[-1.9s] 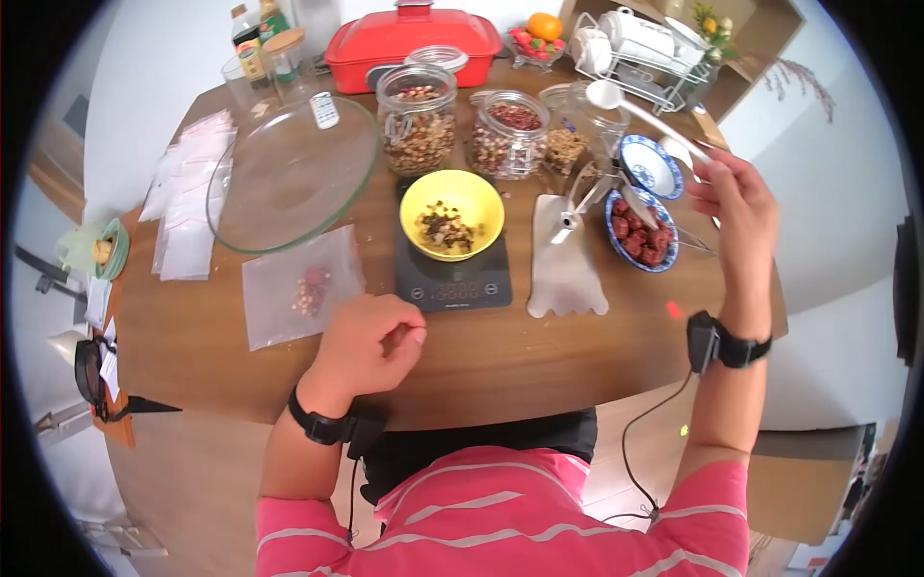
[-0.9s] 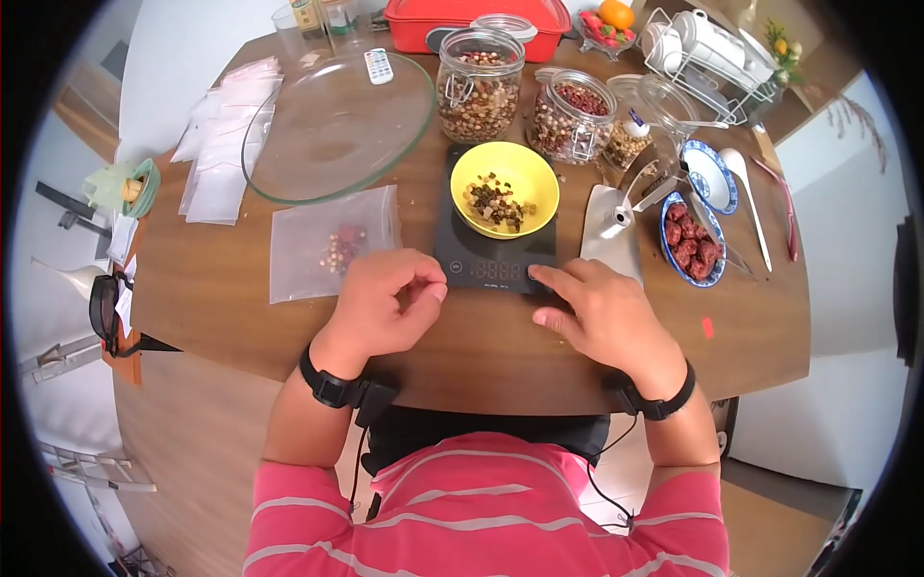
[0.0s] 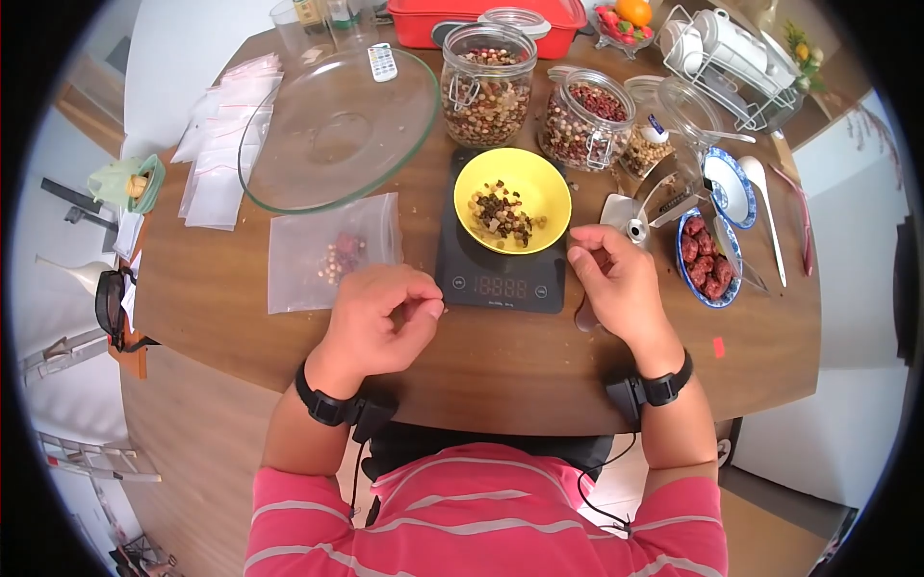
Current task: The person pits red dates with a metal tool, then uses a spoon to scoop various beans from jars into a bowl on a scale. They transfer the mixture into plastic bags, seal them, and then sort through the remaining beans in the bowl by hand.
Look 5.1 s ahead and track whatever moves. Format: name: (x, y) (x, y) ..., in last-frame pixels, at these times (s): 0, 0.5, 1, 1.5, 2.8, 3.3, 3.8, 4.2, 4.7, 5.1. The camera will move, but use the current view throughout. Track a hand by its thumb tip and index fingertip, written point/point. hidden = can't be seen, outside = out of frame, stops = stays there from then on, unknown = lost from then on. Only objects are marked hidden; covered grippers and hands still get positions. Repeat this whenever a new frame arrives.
yellow bowl: (511, 201) (510, 200) (501, 212) (422, 222) (546, 196) (514, 210) (520, 203) stops
clear zip bag with bean mix: (332, 251) (310, 258) (338, 258) (331, 274) (289, 302) (287, 295) (451, 334) (488, 358) stops
left hand: (433, 301)/(429, 300) (387, 249)/(355, 247) (388, 256)/(384, 263) (389, 255)/(399, 268) (252, 283)/(258, 307) (215, 294)/(218, 294) (438, 300)/(439, 277) (519, 310)/(526, 296) (482, 324)/(496, 309) (475, 329)/(473, 314)
right hand: (577, 253)/(578, 236) (536, 208)/(556, 212) (545, 207)/(535, 206) (390, 221)/(470, 170) (570, 204)/(563, 203) (557, 242)/(571, 210) (504, 309)/(516, 284) (526, 321)/(533, 299) (528, 333)/(539, 320) (538, 324)/(552, 314)

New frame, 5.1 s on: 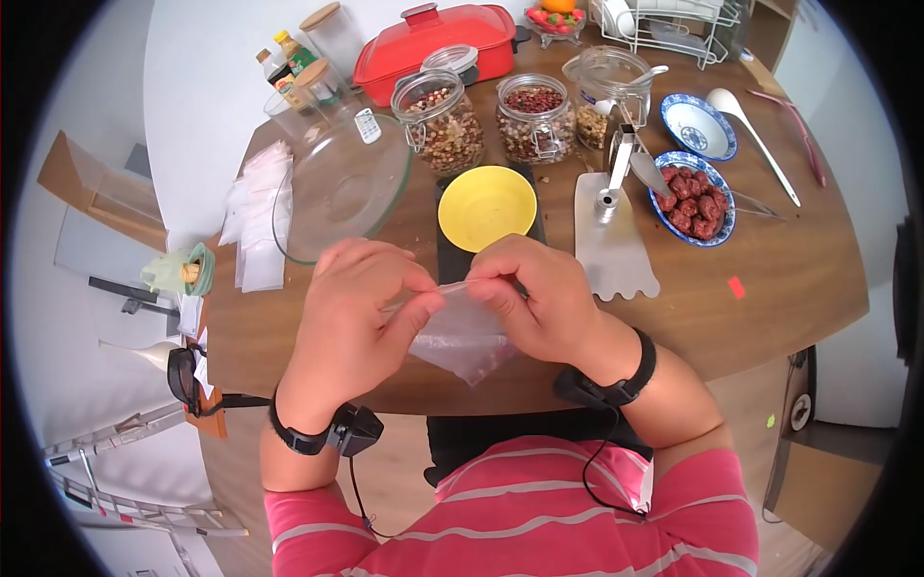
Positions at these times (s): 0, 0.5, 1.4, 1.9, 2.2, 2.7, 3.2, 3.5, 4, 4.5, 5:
clear zip bag with bean mix: (462, 332) (477, 326) (484, 278) (339, 144) (347, 155) stops
red date: hidden hidden hidden hidden hidden hidden hidden (723, 211) (688, 228) (618, 239) (607, 193)
metal date pitter: (611, 211) (611, 211) (611, 211) (611, 211) (611, 211) (611, 211) (611, 211) (611, 211) (611, 211) (611, 211) (634, 218)
left hand: (431, 303)/(421, 290) (417, 320)/(409, 305) (434, 318)/(428, 291) (295, 196)/(307, 197) (283, 169)/(284, 166) (418, 233)/(414, 219) (473, 259)/(467, 249) (475, 255)/(467, 245) (566, 291)/(566, 248) (614, 260)/(608, 232) (607, 206)/(600, 184)
right hand: (474, 288)/(480, 277) (471, 296)/(471, 285) (507, 250)/(505, 239) (541, 208)/(531, 191) (540, 212)/(529, 202) (473, 311)/(487, 307) (722, 199)/(730, 184) (711, 209)/(723, 195) (687, 243)/(692, 218) (629, 254)/(619, 245) (654, 152)/(643, 148)

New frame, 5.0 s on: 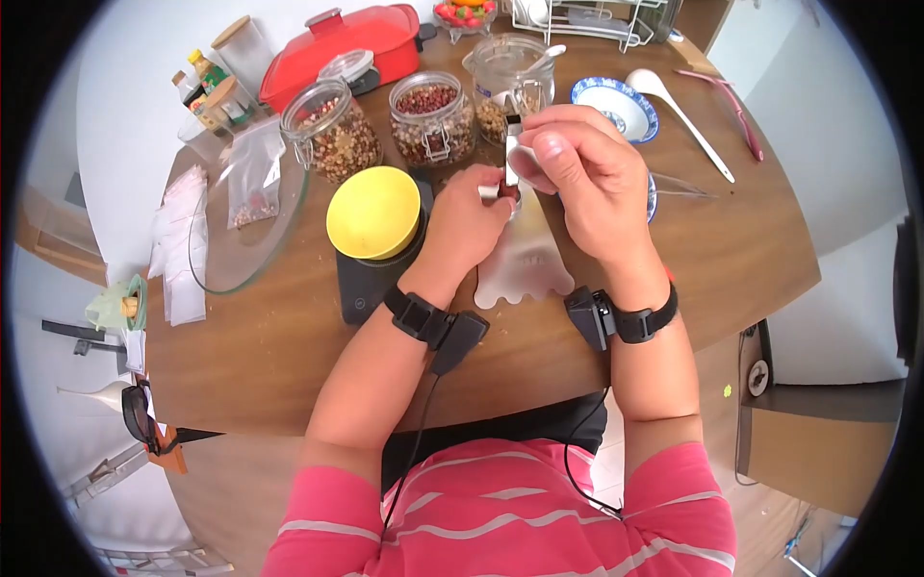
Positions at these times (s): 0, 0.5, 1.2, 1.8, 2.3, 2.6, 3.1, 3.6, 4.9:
red date: (507, 190) (509, 191) (510, 189) (509, 190) (367, 196) (378, 218) (379, 225) stops
metal date pitter: (520, 219) (483, 232) (502, 230) (514, 220) (503, 200) stops
left hand: (508, 204)/(501, 181) (508, 201)/(498, 185) (506, 199)/(495, 185) (505, 201)/(497, 187) (367, 195)/(359, 184) (373, 225)/(361, 211) (273, 254)/(264, 253) (285, 239)/(275, 234) (284, 239)/(276, 230)
right hand: (538, 142)/(527, 140) (547, 153)/(519, 154) (531, 202)/(509, 174) (595, 140)/(539, 139) (673, 162)/(677, 124) (511, 253)/(517, 245) (434, 312)/(428, 291) (430, 313)/(422, 286) (435, 290)/(457, 281)

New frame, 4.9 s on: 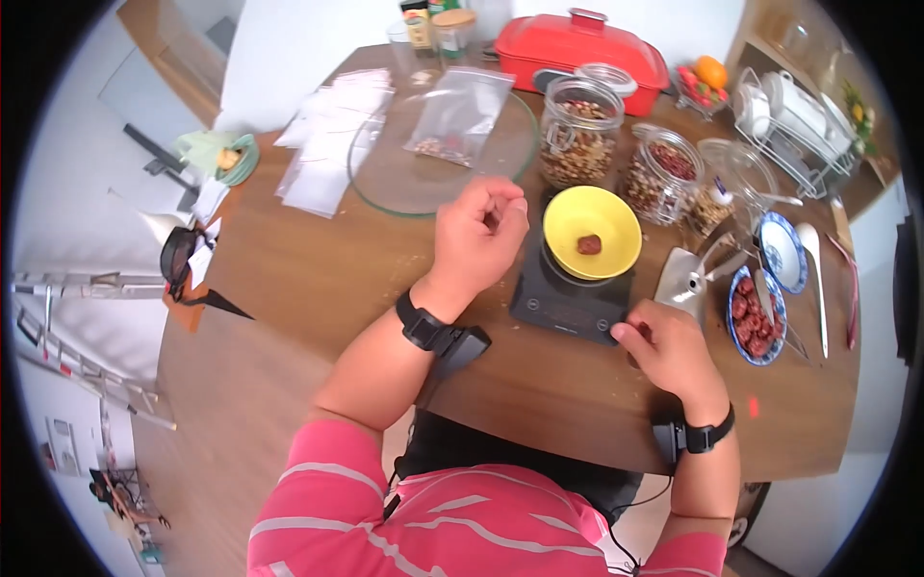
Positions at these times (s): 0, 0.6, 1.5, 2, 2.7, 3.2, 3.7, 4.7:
clear zip bag: hidden (327, 170) (311, 178) (481, 247) (474, 252) (477, 274) (474, 277) (448, 287)
red date: (589, 245) (589, 245) (589, 245) (589, 245) (589, 245) (589, 245) (589, 245) (529, 269)
left hand: (510, 204)/(509, 192) (330, 137)/(322, 157) (315, 213)/(322, 202) (485, 282)/(489, 262) (466, 274)/(468, 262) (446, 256)/(446, 242) (489, 258)/(468, 271) (514, 284)/(508, 281)
right hand: (617, 333)/(634, 334) (619, 328)/(635, 333) (620, 333)/(637, 334) (625, 334)/(640, 335) (624, 334)/(638, 333) (623, 333)/(638, 333) (627, 320)/(639, 314) (515, 292)/(530, 263)

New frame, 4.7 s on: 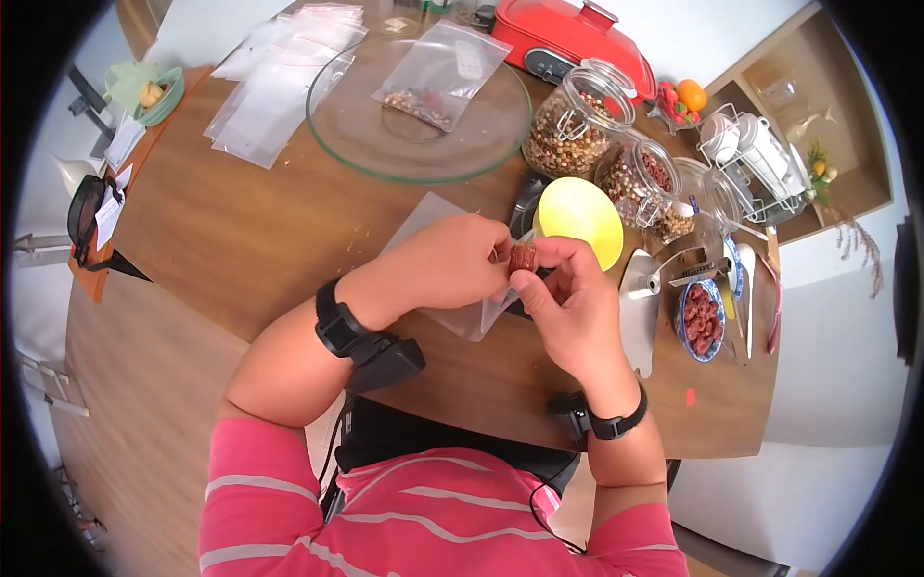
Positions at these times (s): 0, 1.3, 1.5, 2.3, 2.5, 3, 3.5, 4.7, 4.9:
clear zip bag: (448, 274) (401, 221) (374, 211) stops
left hand: (508, 273)/(495, 267) (472, 225)/(443, 224) (519, 232)/(478, 239) (536, 235)/(498, 249) stops
right hand: (515, 284)/(532, 254) (785, 325)/(793, 327) (784, 245)/(789, 246) (763, 233)/(759, 222) (772, 242)/(767, 234) (782, 261)/(776, 252) (777, 222)/(770, 194) (782, 219)/(771, 211) (764, 209)/(752, 203)

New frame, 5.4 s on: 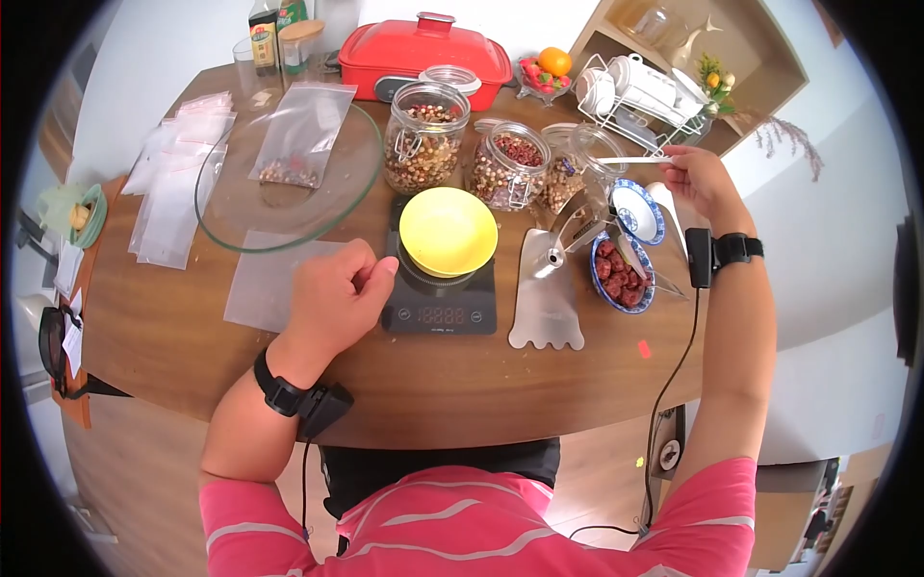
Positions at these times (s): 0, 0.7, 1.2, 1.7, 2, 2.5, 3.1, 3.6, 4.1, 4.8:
small white plastic spoon: (621, 160) (645, 156) (668, 180) (561, 263) (517, 255) (483, 273) (632, 174) (601, 169) stops
clear zip bag: (271, 281) (271, 281) (271, 281) (271, 281) (271, 281) (271, 281) (271, 281) (271, 281) (271, 281) (295, 292)
left hand: (389, 262)/(360, 285) (387, 263)/(360, 283) (384, 259)/(355, 284) (357, 252)/(334, 282) (363, 255)/(336, 283) (363, 256)/(338, 283) (354, 254)/(344, 274) (348, 254)/(340, 277) (337, 242)/(327, 268) (347, 269)/(333, 276)
right hand: (675, 159)/(663, 151) (701, 188)/(691, 181) (733, 239)/(719, 227) (661, 316)/(642, 303) (603, 306)/(589, 292) (556, 338)/(543, 322) (691, 190)/(682, 187) (503, 344)/(498, 314) (494, 347)/(484, 322) (479, 245)/(493, 250)

